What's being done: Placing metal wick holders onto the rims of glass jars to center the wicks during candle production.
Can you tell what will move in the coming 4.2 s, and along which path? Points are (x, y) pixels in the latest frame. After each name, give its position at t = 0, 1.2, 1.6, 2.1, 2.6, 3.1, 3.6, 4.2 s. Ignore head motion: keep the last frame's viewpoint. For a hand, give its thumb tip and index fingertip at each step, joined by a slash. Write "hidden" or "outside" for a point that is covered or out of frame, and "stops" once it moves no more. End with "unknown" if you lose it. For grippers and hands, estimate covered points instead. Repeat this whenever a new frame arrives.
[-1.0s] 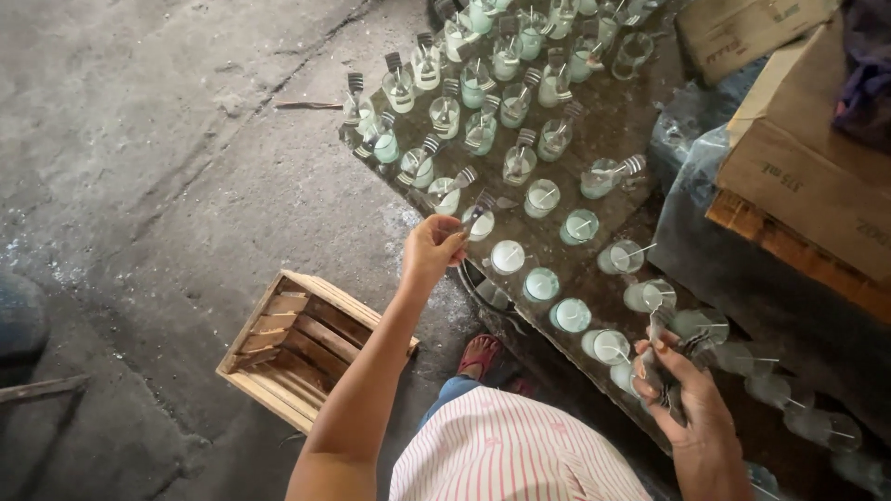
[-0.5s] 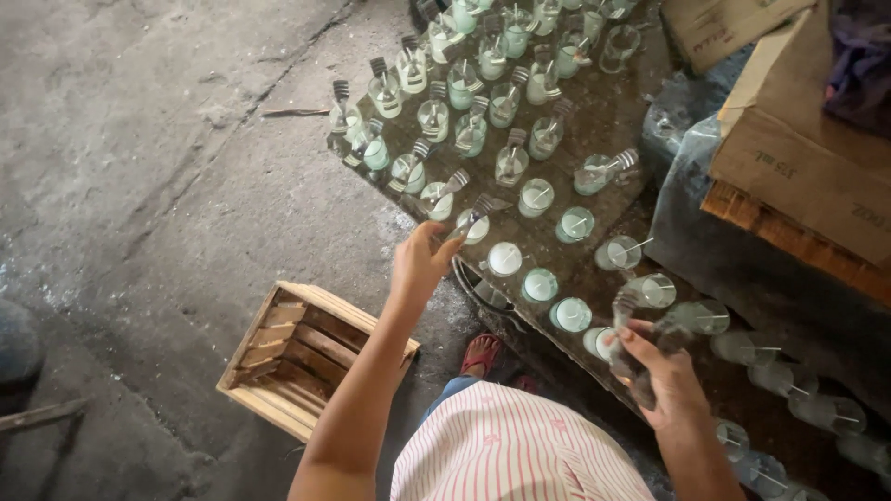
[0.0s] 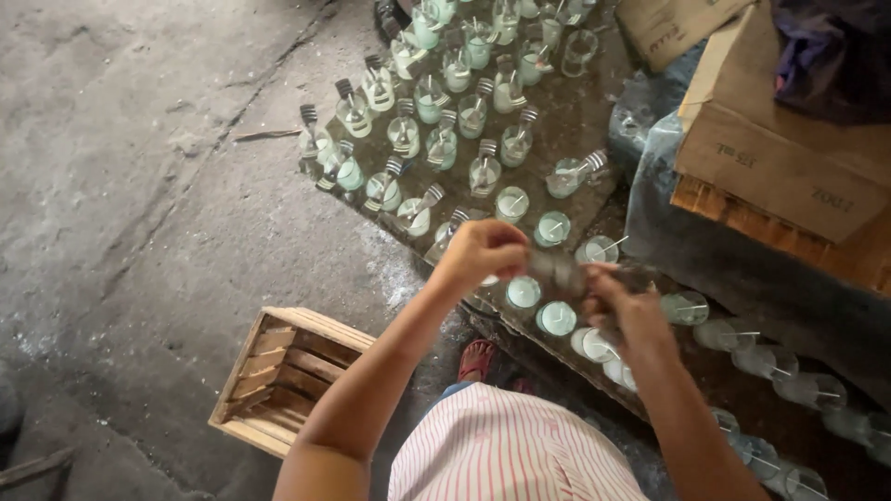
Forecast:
bunch of metal fork wick holders: (613, 295) (667, 354) (647, 336) (617, 315) (625, 308) (622, 312) (608, 314) (600, 319)
metal fork wick holder: (543, 264) (510, 196) stops
metal fork wick holder: hidden hidden hidden (596, 291) (518, 289) (494, 260) stops
left hand: (522, 255)/(528, 246) (496, 212)/(489, 206) (510, 224)/(500, 212) (589, 297)/(588, 285) (492, 302)/(497, 291) (476, 275)/(469, 270) (468, 282)/(462, 280) (559, 304)/(562, 284)
right hand: (592, 277)/(590, 269) (648, 313)/(643, 310) (615, 322)/(615, 306) (589, 314)/(586, 303) (602, 308)/(597, 309) (601, 310)/(596, 311) (587, 317)/(581, 311) (568, 316)/(568, 310)

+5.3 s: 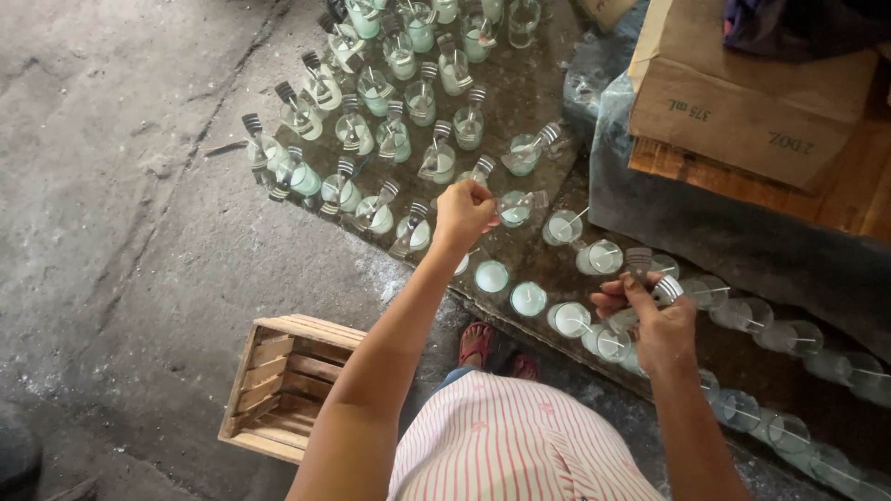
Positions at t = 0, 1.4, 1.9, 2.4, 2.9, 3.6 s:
bunch of metal fork wick holders: (647, 289) (644, 211) (630, 212) (603, 197) hidden hidden
metal fork wick holder: hidden (598, 206) (586, 208) (566, 222) stops
metal fork wick holder: hidden hidden hidden hidden (575, 223) (485, 282)
left hand: (487, 205)/(490, 202) (575, 206)/(572, 201) (566, 205)/(562, 200) (545, 233)/(538, 236) (556, 254)/(551, 253) (472, 308)/(478, 310)
right hand: (628, 275)/(620, 276) (629, 195)/(625, 189) (613, 199)/(609, 195) (588, 201)/(585, 199) (539, 206)/(540, 190) (499, 258)/(498, 253)

